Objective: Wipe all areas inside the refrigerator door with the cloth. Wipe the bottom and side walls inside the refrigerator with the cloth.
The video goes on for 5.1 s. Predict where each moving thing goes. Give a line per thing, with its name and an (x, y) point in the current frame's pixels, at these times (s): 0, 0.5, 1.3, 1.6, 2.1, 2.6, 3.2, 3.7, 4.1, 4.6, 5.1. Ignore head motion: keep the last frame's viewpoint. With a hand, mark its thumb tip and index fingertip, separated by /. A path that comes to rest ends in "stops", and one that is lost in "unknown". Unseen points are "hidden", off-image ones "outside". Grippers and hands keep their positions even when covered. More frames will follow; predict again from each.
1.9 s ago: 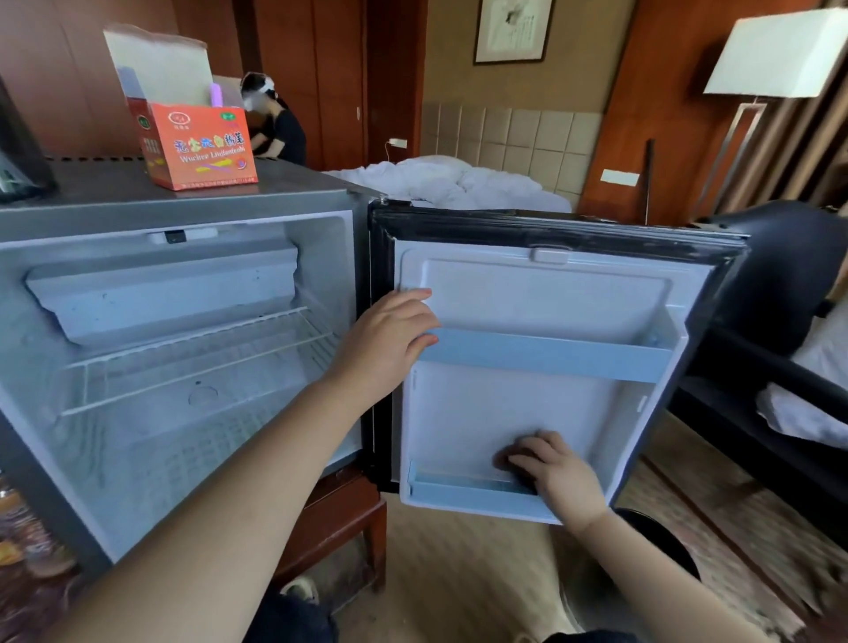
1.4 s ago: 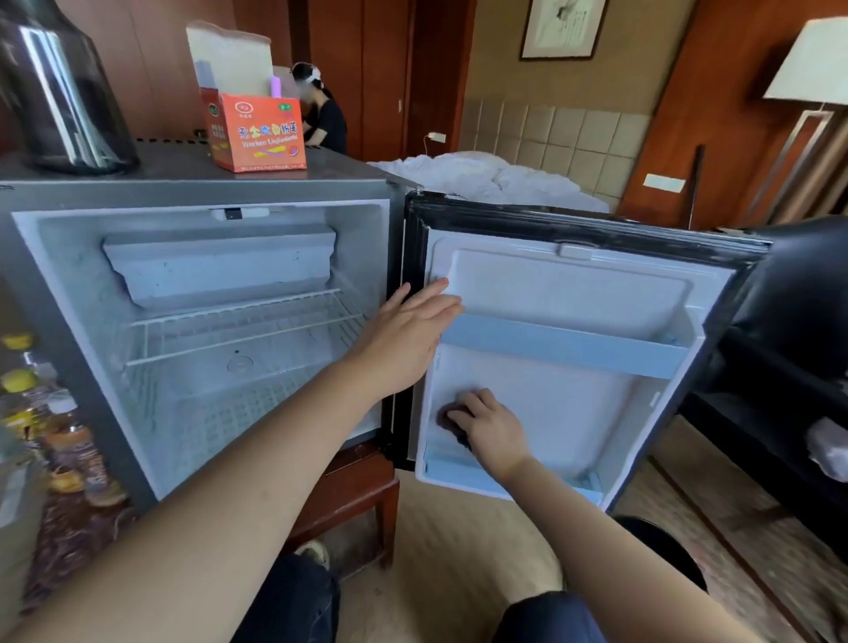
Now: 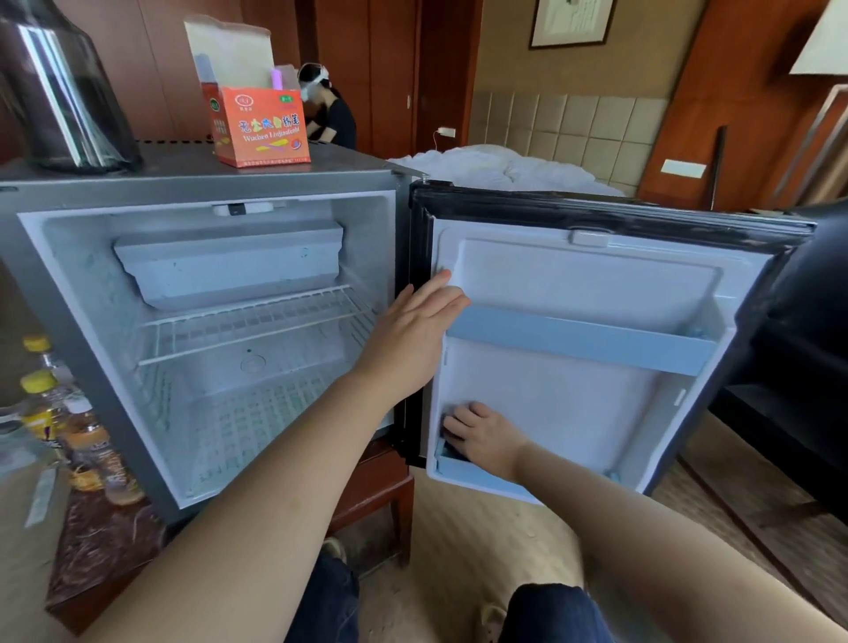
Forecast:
dark brown cloth: (454, 432) (476, 441) (482, 449) (580, 435) (501, 465) (298, 460) (234, 472) (270, 450) (289, 400) (288, 400) (327, 352)
left hand: (419, 325)/(460, 298) (419, 324)/(459, 300) (418, 329)/(450, 300) (429, 335)/(462, 299) (382, 451)/(397, 422) (286, 448)/(289, 426) (189, 483)/(192, 474) (256, 454)/(251, 429) (271, 407)/(272, 396) (281, 388)/(278, 376) (269, 388)/(270, 379)
right hand: (469, 435)/(474, 439) (488, 435)/(497, 442) (498, 459)/(501, 462) (600, 465)/(598, 464) (518, 458)/(513, 441) (316, 471)/(303, 442) (265, 437)/(273, 430) (284, 414)/(271, 409) (306, 376)/(306, 364) (288, 405)/(291, 385) (328, 361)/(328, 352)

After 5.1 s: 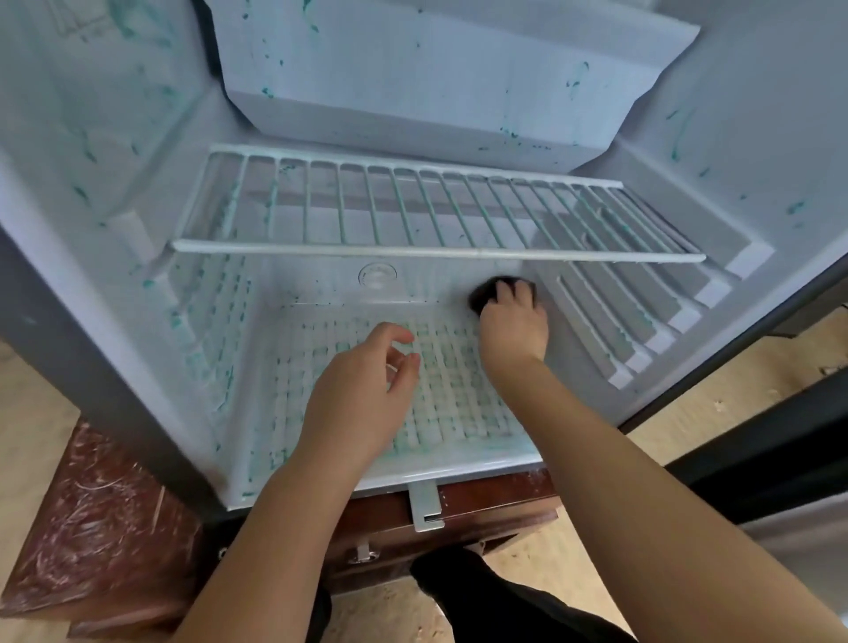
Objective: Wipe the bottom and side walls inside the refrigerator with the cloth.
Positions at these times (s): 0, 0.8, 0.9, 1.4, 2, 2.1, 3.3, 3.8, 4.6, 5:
dark brown cloth: (493, 293) (503, 355) (512, 372) (472, 305) (506, 377) (511, 389) (464, 614) (469, 633) (557, 394) (483, 533)
left hand: (416, 348)/(416, 327) (388, 362)/(401, 361) (387, 368)/(399, 364) (388, 356)/(400, 353) (391, 385)/(406, 384) (385, 391)/(400, 390) (377, 407)/(389, 409) (386, 411)/(396, 412) stops
right hand: (493, 309)/(491, 292) (510, 367)/(513, 350) (512, 388)/(518, 371) (489, 307)/(478, 292) (534, 388)/(507, 365) (539, 400)/(509, 377) (491, 606)/(470, 574) (483, 613)/(452, 576) (584, 471)/(570, 447) (494, 583)/(484, 546)

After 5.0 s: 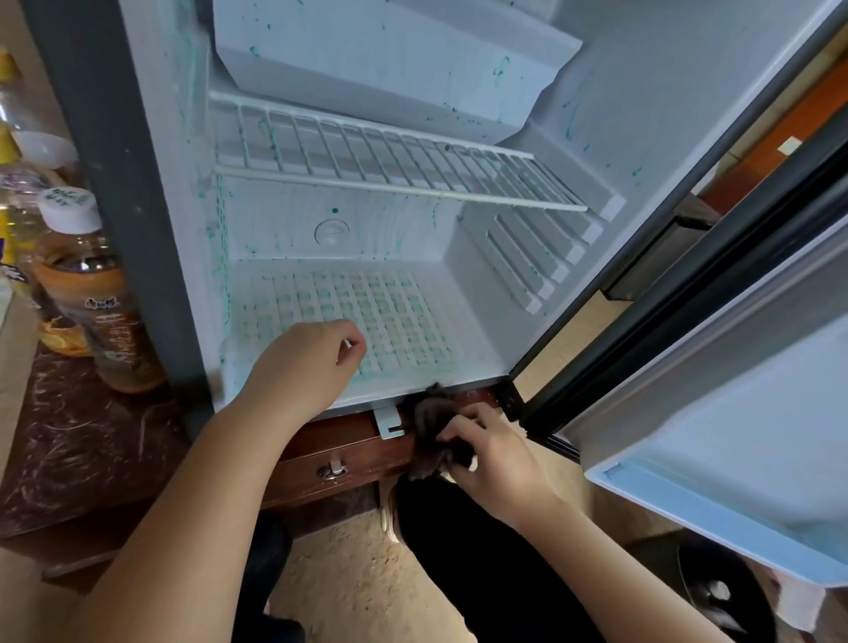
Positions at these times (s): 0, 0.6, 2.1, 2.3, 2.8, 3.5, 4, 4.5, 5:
dark brown cloth: (436, 432) (488, 386) (442, 296) (430, 278) (410, 268) (443, 356) (431, 480) (410, 496) (460, 467)
left hand: (360, 338)/(365, 342) (365, 339)/(370, 343) (352, 328)/(355, 332) (340, 325)/(344, 329) (347, 321)/(351, 325) (359, 322)/(363, 325) (347, 326)/(355, 330) (341, 334)/(347, 340) (337, 336)/(345, 341)
right hand: (446, 467)/(438, 441) (494, 405)/(501, 375) (445, 295)/(453, 278) (438, 271)/(439, 272) (412, 260)/(403, 255) (447, 348)/(427, 347) (429, 458)/(414, 435) (428, 482)/(404, 471) (477, 391)/(462, 382)

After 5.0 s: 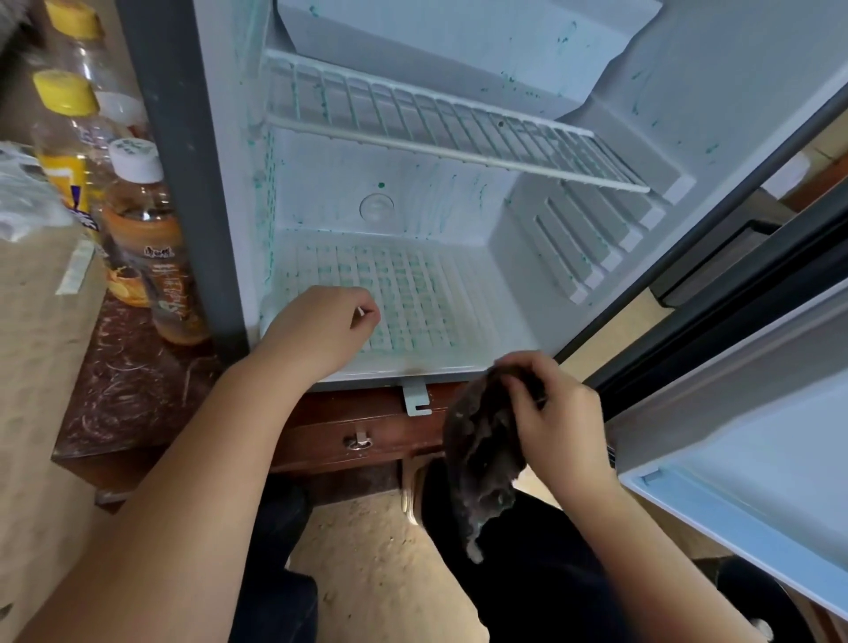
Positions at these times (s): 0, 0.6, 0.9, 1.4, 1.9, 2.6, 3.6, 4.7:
dark brown cloth: (484, 451) (473, 294) (452, 244) (412, 239) (440, 320) (451, 416) (465, 297) (389, 244)
left hand: (372, 307)/(380, 314) (382, 304)/(388, 312) (381, 290)/(384, 296) (382, 291)/(387, 294) (378, 295)/(383, 302) (367, 290)/(375, 297) (373, 289)/(382, 298) (351, 281)/(350, 289)
right hand: (509, 375)/(494, 364) (474, 307)/(485, 297) (468, 248)/(467, 238) (428, 244)/(413, 231) (461, 326)/(435, 312) (454, 451)/(442, 436) (467, 311)/(474, 299) (399, 237)/(388, 229)

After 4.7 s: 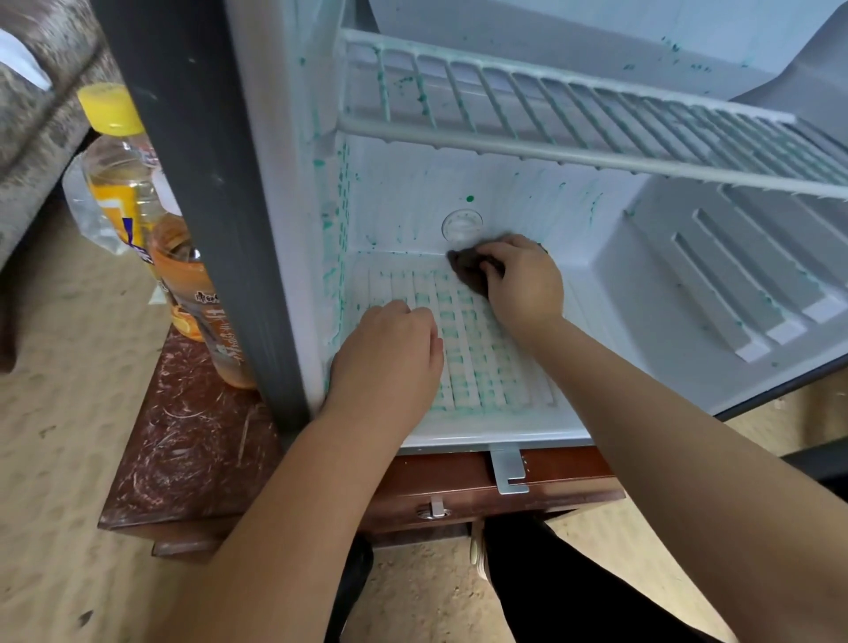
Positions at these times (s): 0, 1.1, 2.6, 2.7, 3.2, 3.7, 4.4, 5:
dark brown cloth: (474, 266) (521, 509) (457, 264) (449, 262) (443, 315) (464, 442) (498, 573) (533, 375)
left hand: (433, 321)/(430, 328) (447, 345)/(451, 344) (437, 399)/(439, 399) (435, 401)/(438, 401) (427, 412)/(432, 414) (426, 423)/(433, 422) (414, 452)/(422, 447) (385, 441)/(388, 444)
right hand: (487, 259)/(474, 249) (528, 480)/(511, 450) (465, 270)/(458, 255) (461, 269)/(449, 251) (465, 318)/(441, 307) (488, 467)/(462, 443) (521, 555)/(502, 533) (488, 410)/(494, 353)

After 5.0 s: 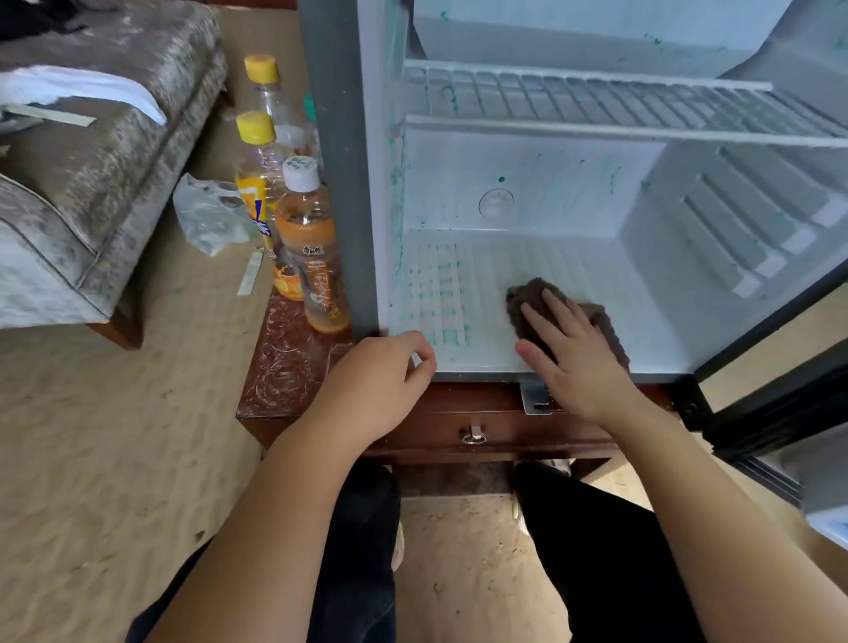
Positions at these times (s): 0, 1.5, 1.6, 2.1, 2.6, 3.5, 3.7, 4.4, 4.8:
dark brown cloth: (554, 318) (461, 333) (462, 349) (496, 491) (472, 522) (536, 429) (546, 430) (525, 428) (518, 271)
left hand: (433, 354)/(435, 360) (421, 365)/(427, 367) (424, 372)/(430, 373) (440, 391)/(438, 378) (433, 379)/(434, 371) (512, 474)/(513, 450) (518, 435)/(518, 428) (479, 367)/(497, 355) (374, 346)/(384, 344)
right hand: (516, 345)/(522, 304) (476, 336)/(444, 310) (476, 363)/(444, 328) (497, 434)/(476, 423) (506, 433)/(483, 426) (580, 347)/(553, 353) (610, 333)/(588, 336) (494, 375)/(494, 355) (487, 281)/(496, 242)

